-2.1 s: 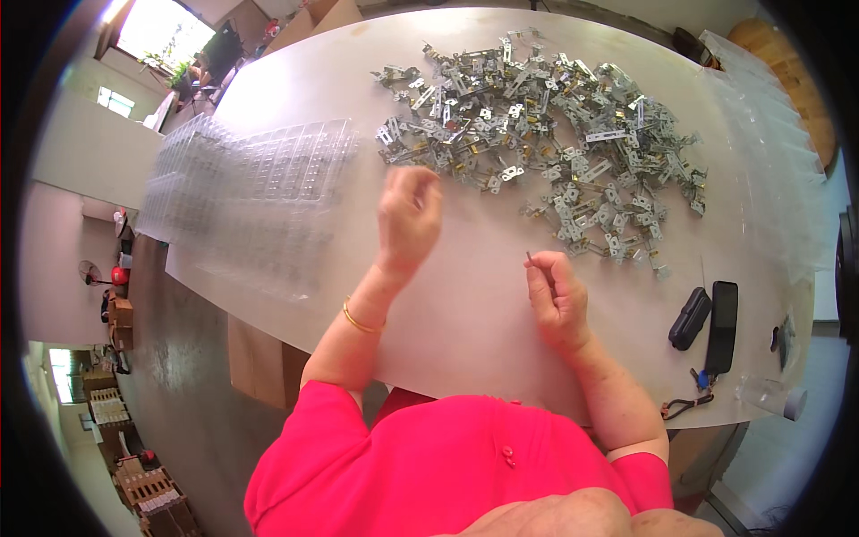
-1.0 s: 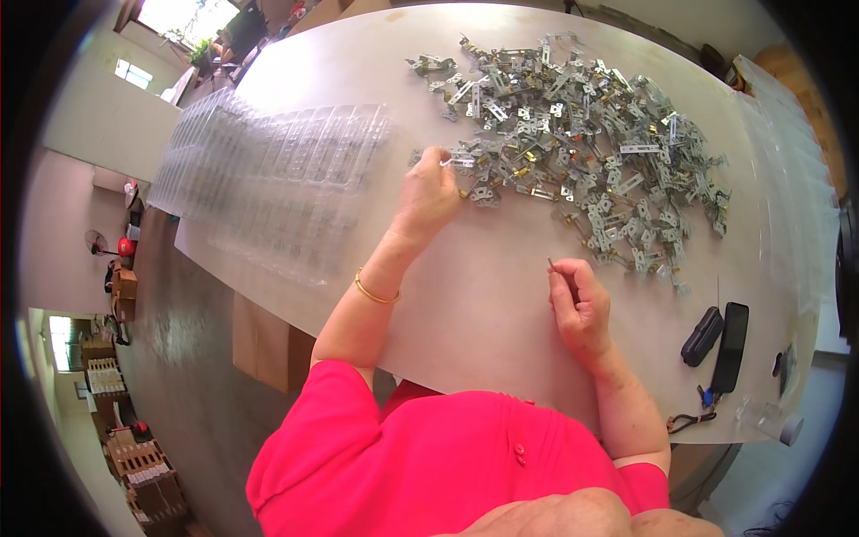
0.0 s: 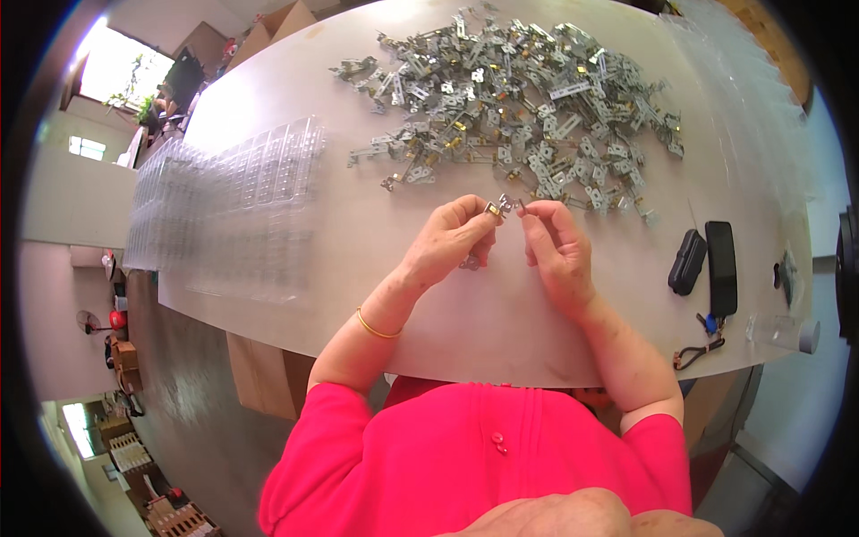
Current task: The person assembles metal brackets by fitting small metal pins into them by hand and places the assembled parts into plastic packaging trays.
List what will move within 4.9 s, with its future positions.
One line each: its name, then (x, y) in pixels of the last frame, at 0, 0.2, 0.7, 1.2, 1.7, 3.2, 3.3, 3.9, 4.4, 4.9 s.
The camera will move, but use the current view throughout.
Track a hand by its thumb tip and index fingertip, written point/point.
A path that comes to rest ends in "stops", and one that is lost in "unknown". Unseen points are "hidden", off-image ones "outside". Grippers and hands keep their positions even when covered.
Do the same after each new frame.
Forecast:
thin metal pin: (521, 205) (514, 212) (508, 220) (509, 228) (516, 218) (501, 242) (503, 242) (528, 213) (504, 230) (505, 230)
slotted metal bracket: (494, 217) (497, 221) (489, 222) (495, 233) (489, 217) (494, 237) (495, 237) (494, 217) (487, 222) (494, 229)
left hand: (493, 213)/(497, 225) (497, 219)/(497, 230) (484, 222)/(480, 220) (491, 239)/(489, 229) (480, 217)/(486, 227) (493, 237)/(492, 243) (493, 237)/(492, 244) (475, 216)/(497, 197) (482, 220)/(494, 235) (483, 229)/(487, 228)
right hand: (528, 219)/(525, 214) (521, 227)/(518, 222) (514, 236)/(516, 226) (515, 234)/(514, 228) (523, 232)/(521, 231) (514, 255)/(513, 251) (513, 256)/(512, 252) (538, 220)/(526, 218) (513, 246)/(511, 246) (514, 245)/(515, 238)

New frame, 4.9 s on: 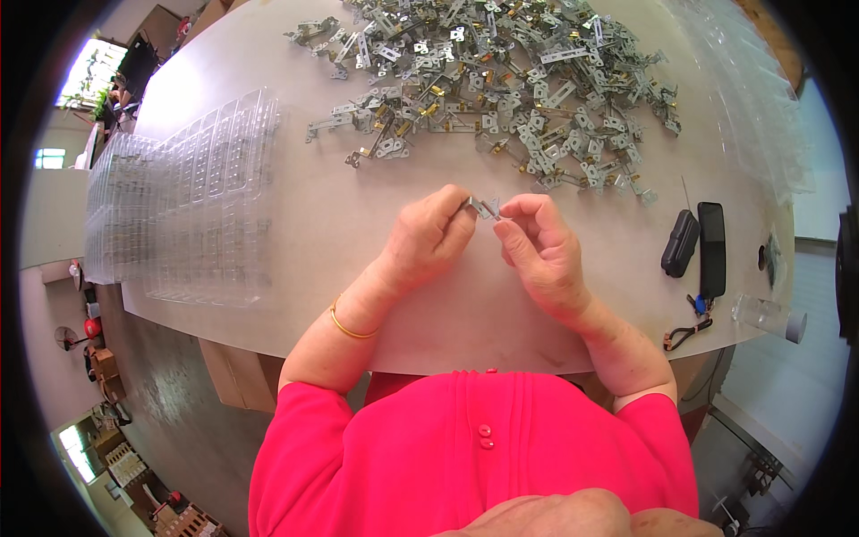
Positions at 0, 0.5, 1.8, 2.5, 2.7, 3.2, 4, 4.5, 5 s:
thin metal pin: (490, 209) (500, 212) (487, 208) (503, 202) (521, 189) (498, 204) (496, 205) (490, 201) (503, 197)
slotted metal bracket: (476, 208) (490, 228) (487, 229) (474, 218) (486, 208) (484, 197) (462, 191) (443, 197) (462, 209)
left hand: (463, 207)/(468, 205) (477, 228)/(481, 222) (472, 229)/(471, 225) (471, 221)/(472, 203) (470, 228)/(479, 207) (482, 226)/(479, 189) (463, 213)/(456, 209) (444, 204)/(421, 217) (384, 424)/(385, 430)
right hand: (501, 226)/(501, 218) (506, 224)/(509, 210) (501, 224)/(494, 214) (514, 212)/(509, 206) (528, 200)/(525, 190) (513, 218)/(514, 211) (508, 216)/(513, 215) (502, 215)/(506, 212) (507, 212)/(513, 211)

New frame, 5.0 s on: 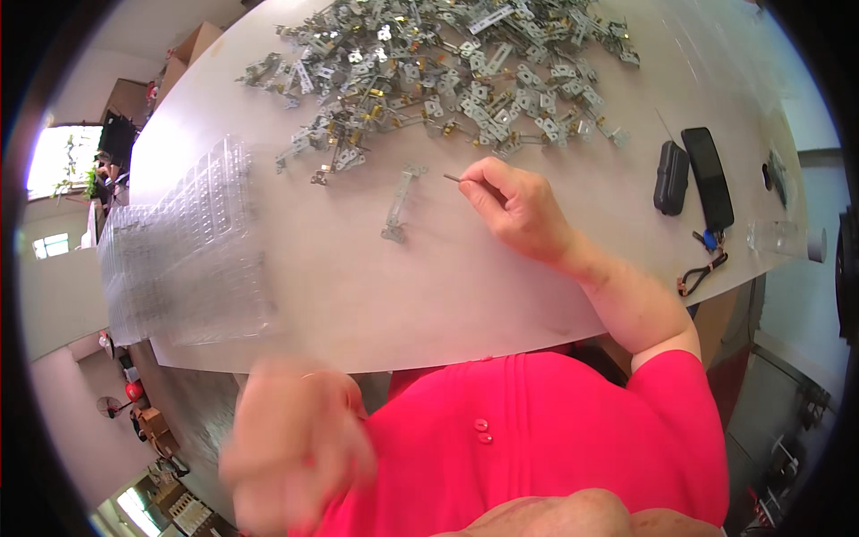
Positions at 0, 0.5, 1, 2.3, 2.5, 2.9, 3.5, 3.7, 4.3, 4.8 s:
thin metal pin: (454, 179) (438, 182) (431, 184) (440, 183) (422, 191) (431, 188) (438, 187) (438, 186) (459, 178) (466, 169)
slotted metal bracket: (400, 204) (400, 204) (400, 204) (400, 204) (400, 204) (400, 204) (400, 204) (400, 204) (332, 224) (156, 326)
left hand: (335, 426)/(335, 431) (264, 516)/outside outside outside outside outside unknown
right hand: (462, 191)/(468, 189) (453, 194)/(457, 190) (450, 193)/(451, 187) (452, 194)/(454, 188) (444, 199)/(450, 196) (449, 197)/(455, 194) (449, 199)/(455, 196) (455, 195)/(458, 192) (471, 189)/(469, 188) (478, 176)/(476, 180)

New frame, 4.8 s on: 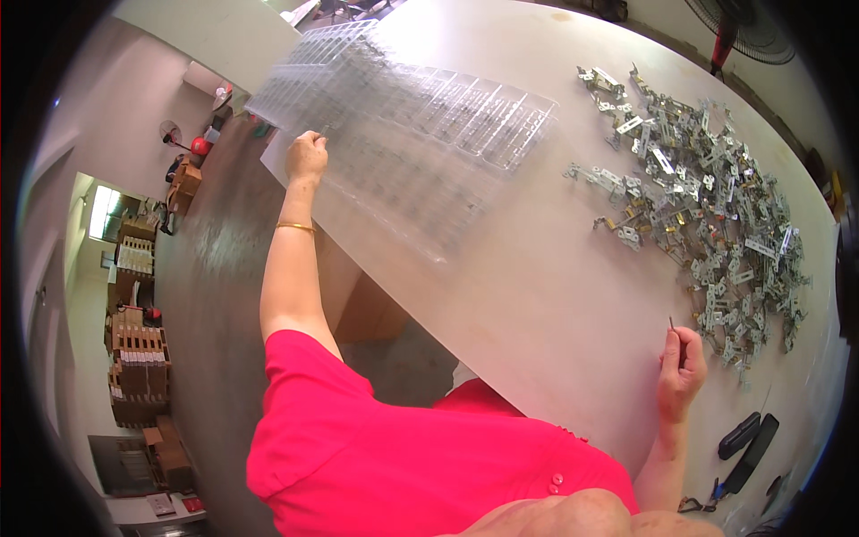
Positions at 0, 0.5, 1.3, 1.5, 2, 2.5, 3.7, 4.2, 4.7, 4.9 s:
slotted metal bracket: (587, 175) (587, 175) (587, 175) (587, 175) (596, 172) (629, 271) (646, 321) (653, 307) (653, 313) (652, 322)
left hand: (326, 136)/(321, 134) (338, 136)/(333, 136) (556, 210)/(549, 208) (602, 205)/(599, 201) (574, 180)/(582, 166) (633, 260)/(640, 254) (644, 325)/(641, 319) (650, 305)/(645, 318) (651, 308)/(644, 319) (648, 318)/(641, 322)

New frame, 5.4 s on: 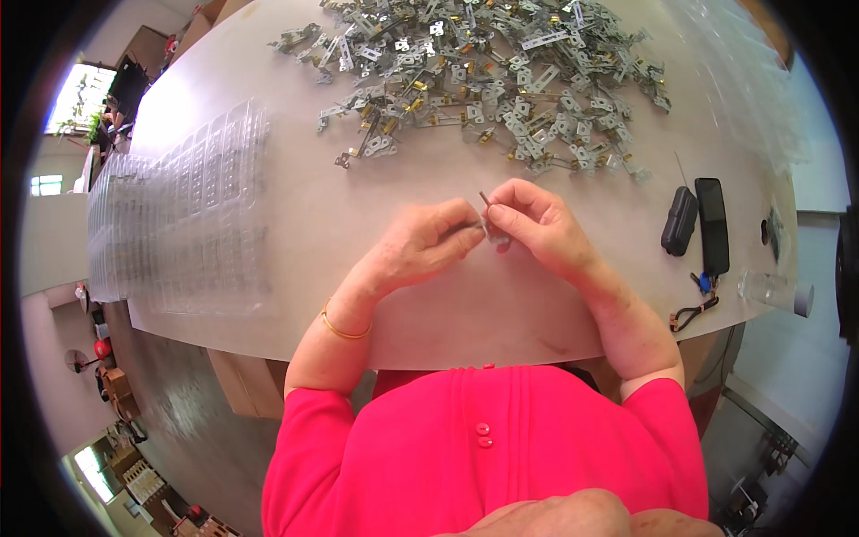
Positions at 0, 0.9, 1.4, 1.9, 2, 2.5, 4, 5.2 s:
thin metal pin: (485, 199) (512, 175) (483, 199) (480, 198) (480, 199) (512, 179) (484, 194) (475, 203)
slotted metal bracket: (478, 227) (468, 185) (465, 195) (468, 197) (467, 200) (465, 200) (463, 214) (480, 193)
left hand: (478, 230)/(470, 232) (444, 187)/(475, 166) (458, 196)/(460, 216) (461, 200)/(452, 204) (463, 205)/(455, 207) (468, 205)/(464, 222) (470, 217)/(460, 213) (468, 216)/(468, 192)
right hand: (496, 208)/(483, 212) (519, 186)/(508, 184) (493, 216)/(491, 212) (492, 214)/(493, 196) (490, 216)/(490, 195) (512, 196)/(512, 190) (496, 205)/(488, 196) (498, 212)/(497, 205)

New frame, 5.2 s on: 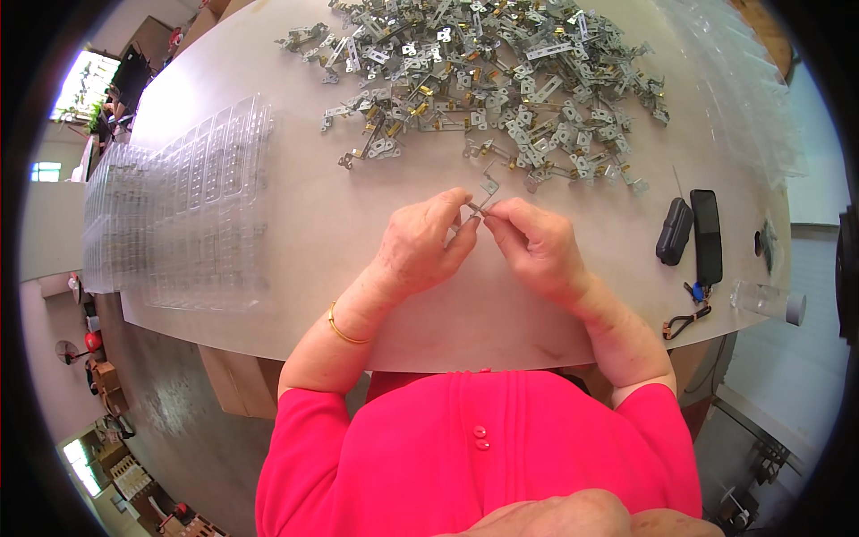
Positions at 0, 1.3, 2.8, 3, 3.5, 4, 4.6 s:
thin metal pin: (475, 208) (503, 174) (525, 191) (523, 190) (503, 192) (486, 201) (478, 203)
slotted metal bracket: (481, 199) (436, 177) (157, 185) (157, 185) hidden hidden hidden
left hand: (468, 221)/(469, 197) (442, 188)/(423, 185) (156, 186)/(152, 196) (157, 188)/(153, 198) (134, 194)/(133, 195) (317, 198)/(314, 186) (389, 90)/(371, 92)
right hand: (497, 218)/(497, 210) (510, 187)/(507, 189) (531, 201)/(526, 201) (529, 202)/(524, 202) (510, 203)/(509, 202) (496, 213)/(497, 212) (491, 218)/(493, 213)

